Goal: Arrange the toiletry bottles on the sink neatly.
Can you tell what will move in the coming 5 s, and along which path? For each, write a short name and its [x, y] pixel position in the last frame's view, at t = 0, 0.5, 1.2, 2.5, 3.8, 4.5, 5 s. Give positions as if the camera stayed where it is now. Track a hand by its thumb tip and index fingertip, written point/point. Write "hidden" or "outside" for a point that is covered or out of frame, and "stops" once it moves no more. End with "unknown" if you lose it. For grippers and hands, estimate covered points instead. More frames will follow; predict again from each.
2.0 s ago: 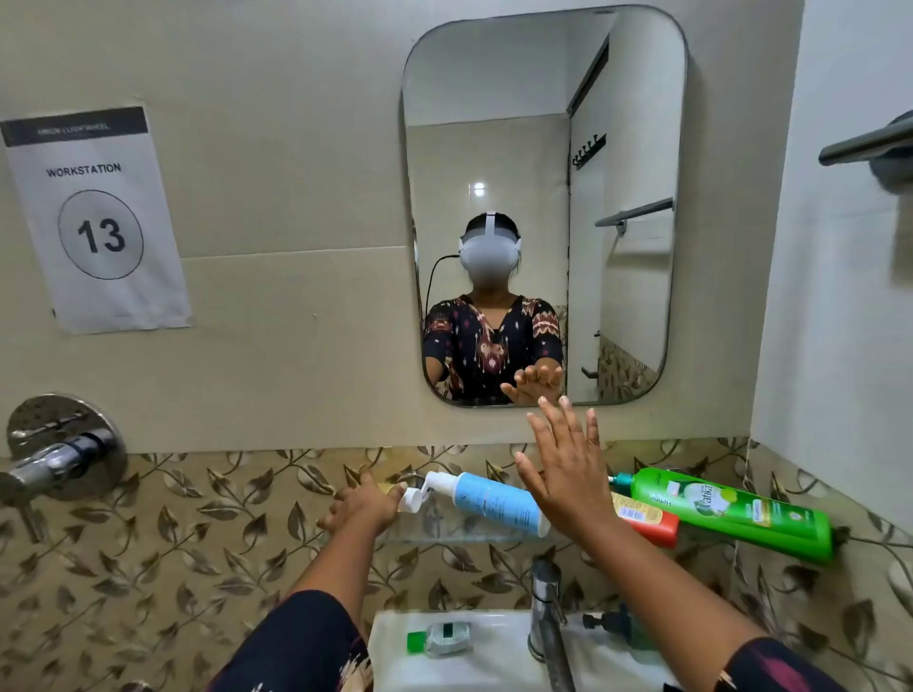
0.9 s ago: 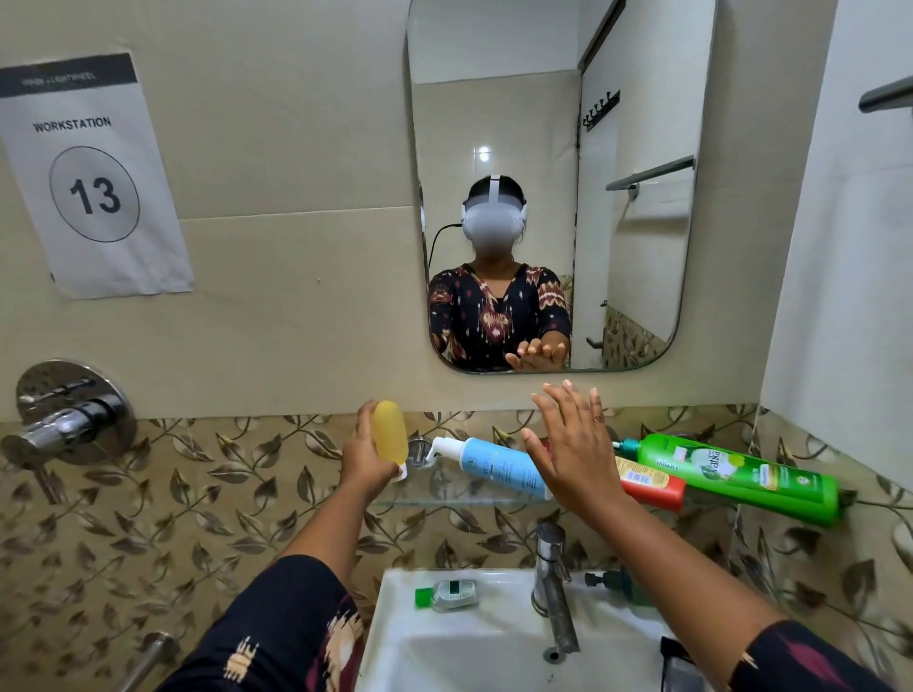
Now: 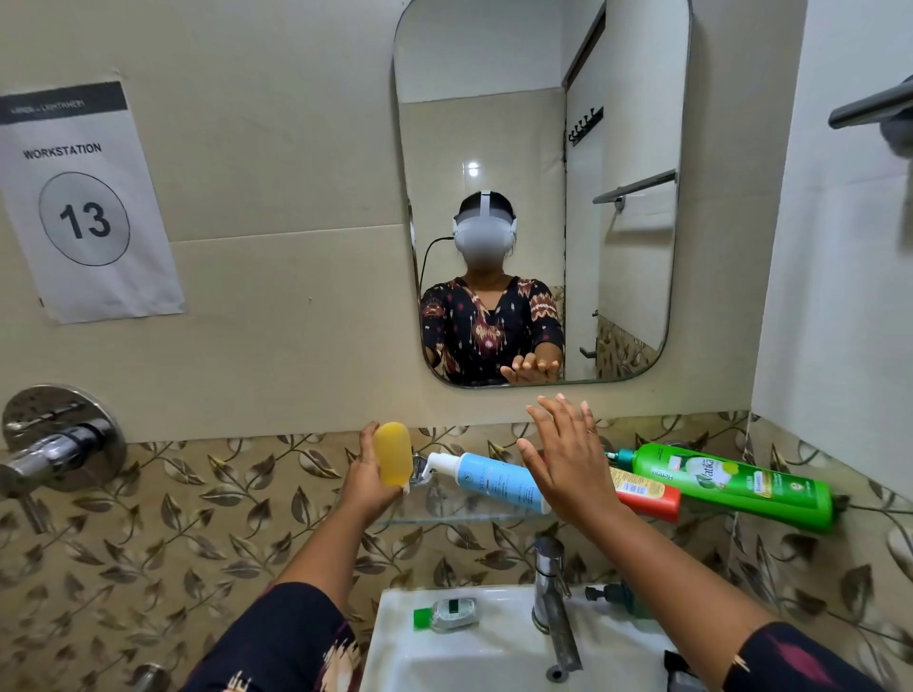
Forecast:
blue pump bottle: [492, 479] [482, 475] [472, 444] [456, 438] stops
red conditioner bottle: [631, 491] [631, 491] [631, 491] [631, 491] [606, 487] [583, 452] [538, 427]
left hand: [403, 491]/[375, 419] [391, 441]/[359, 414] [350, 447]/[330, 427] [333, 461]/[317, 441] [431, 439]/[418, 410] [434, 453]/[425, 420] [474, 462]/[466, 425]
right hand: [524, 440]/[529, 404] [479, 474]/[491, 446] [476, 462]/[488, 428] [445, 458]/[465, 430] [649, 537]/[618, 460] [609, 456]/[600, 432] [521, 394]/[523, 359]

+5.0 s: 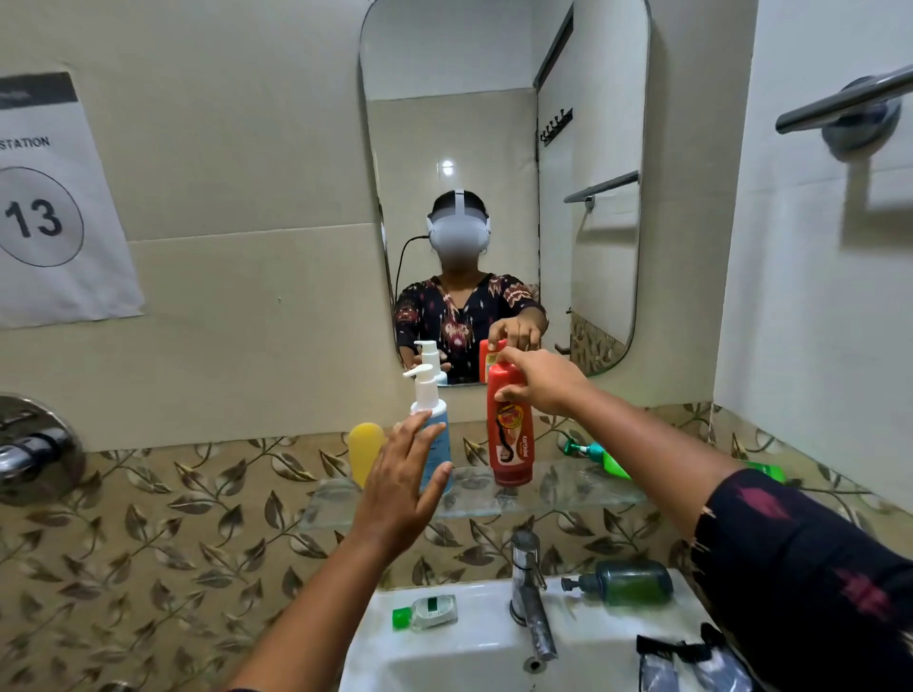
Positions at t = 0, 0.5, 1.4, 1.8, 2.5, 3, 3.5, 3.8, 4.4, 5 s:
large green pump bottle: [616, 464] [616, 464] [616, 464] [616, 464] [616, 464] [661, 463] [649, 452] [617, 407] [602, 403] [598, 401]
left hand: [447, 460]/[440, 424] [438, 468]/[433, 432] [437, 473]/[429, 441] [435, 477]/[430, 443] [460, 483]/[451, 450] [506, 503]/[499, 461] [506, 509]/[500, 468] [500, 513]/[491, 473] [466, 522]/[458, 485] [456, 527]/[447, 487]
right hand: [494, 391]/[496, 357] [485, 386]/[485, 355] [482, 390]/[485, 353] [483, 390]/[489, 352] [550, 393]/[558, 354] [650, 498]/[664, 437] [638, 482]/[644, 421] [590, 430]/[620, 381] [563, 402]/[625, 389] [559, 403]/[631, 381]

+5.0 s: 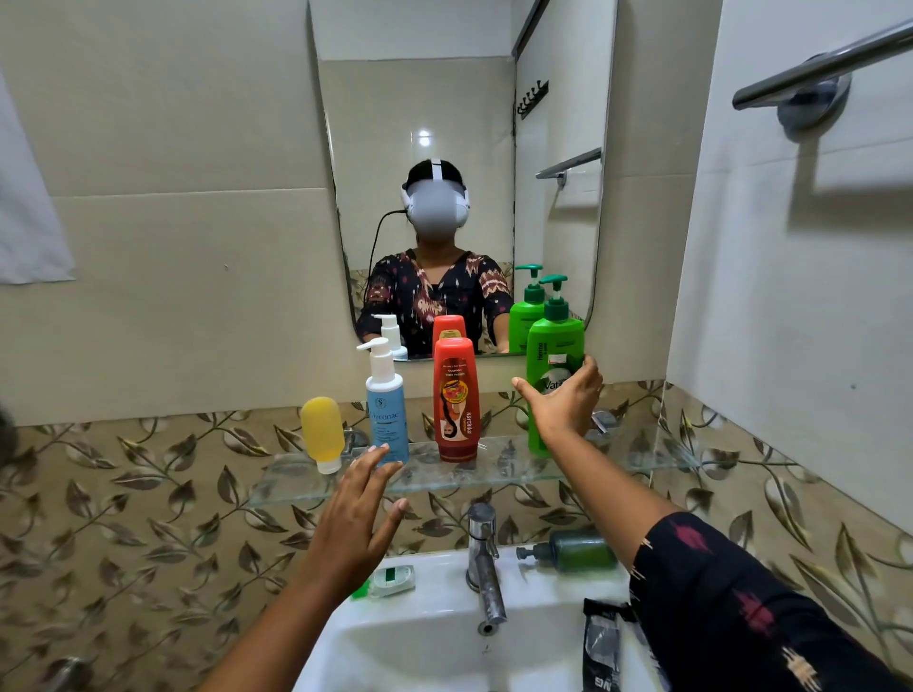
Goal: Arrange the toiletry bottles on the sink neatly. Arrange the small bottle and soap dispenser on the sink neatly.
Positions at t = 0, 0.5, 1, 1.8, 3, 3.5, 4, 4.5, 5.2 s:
small clear bottle with green cap: [385, 582] [385, 582] [385, 582] [364, 570] stops
dark green soap dispenser: [573, 551] [573, 551] [573, 551] [573, 551] [573, 551] [573, 551] [573, 551] [569, 549] [557, 542]
left hand: [404, 499]/[399, 461] [390, 524]/[379, 493] [349, 562]/[341, 553] [312, 606]/[304, 588] [285, 610]/[280, 573] [305, 614]/[296, 582] [409, 601]/[405, 567] [475, 597]/[472, 558] [442, 597]/[441, 565]
right hand: [516, 378]/[587, 357] [515, 418]/[595, 387] [460, 534]/[490, 491] [379, 682]/[373, 619] [370, 585]/[372, 555] [383, 588]/[379, 544] [451, 553]/[438, 523] [595, 556]/[581, 508] [567, 555]/[566, 521]

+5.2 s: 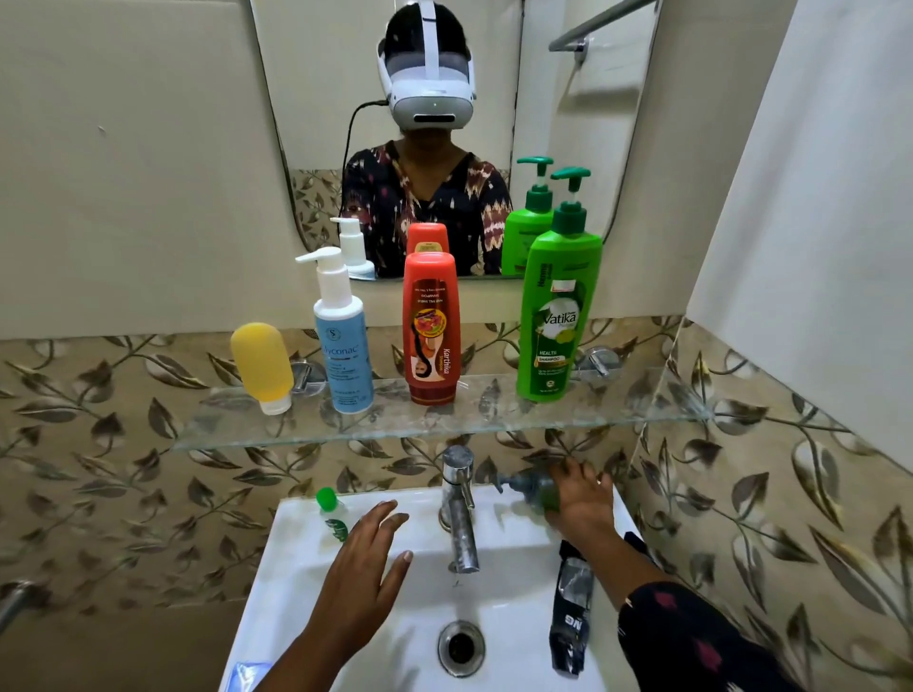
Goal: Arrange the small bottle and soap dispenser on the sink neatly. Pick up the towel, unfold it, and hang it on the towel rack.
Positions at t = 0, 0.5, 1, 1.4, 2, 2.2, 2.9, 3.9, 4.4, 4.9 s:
left hand: [408, 551]/[409, 516] [401, 554]/[403, 518] [379, 563]/[381, 528] [390, 570]/[393, 536] [431, 616]/[431, 568] [483, 685]/[482, 635] outside/[608, 685] [871, 640]/[865, 656] [797, 456]/[799, 451] outside/[835, 567]
right hand: [548, 500]/[550, 463] [505, 497]/[534, 465] [511, 506]/[540, 471] [531, 508]/[561, 481] outside outside outside outside outside outside

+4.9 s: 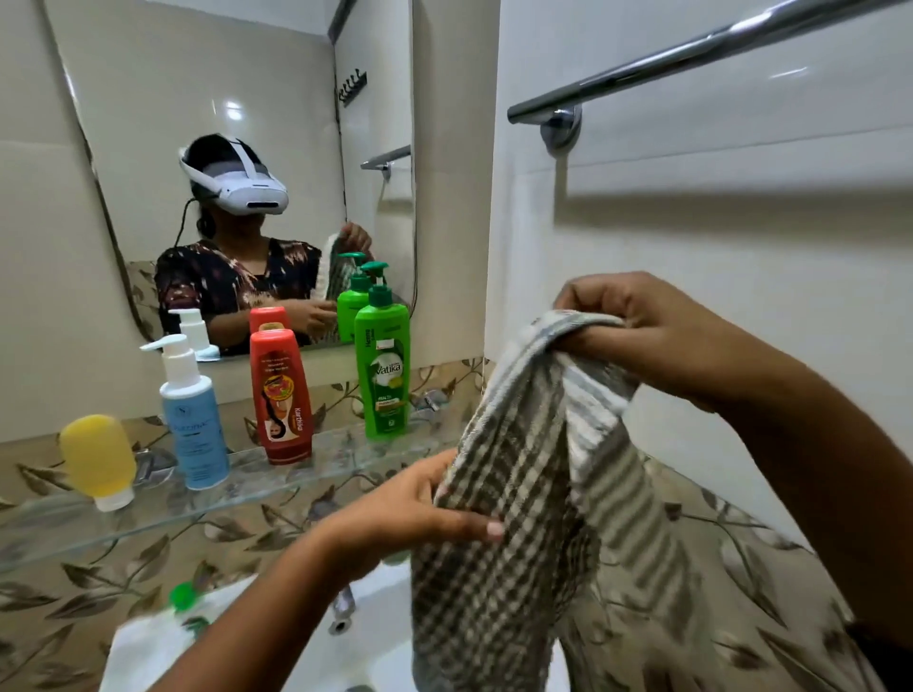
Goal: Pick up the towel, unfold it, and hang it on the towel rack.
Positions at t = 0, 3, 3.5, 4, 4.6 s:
checkered towel: [535, 507] [788, 271] [784, 283] hidden hidden
left hand: [509, 527]/[513, 458] [562, 87]/[597, 82] [619, 60]/[594, 97] unknown
right hand: [545, 334]/[555, 349] outside outside unknown

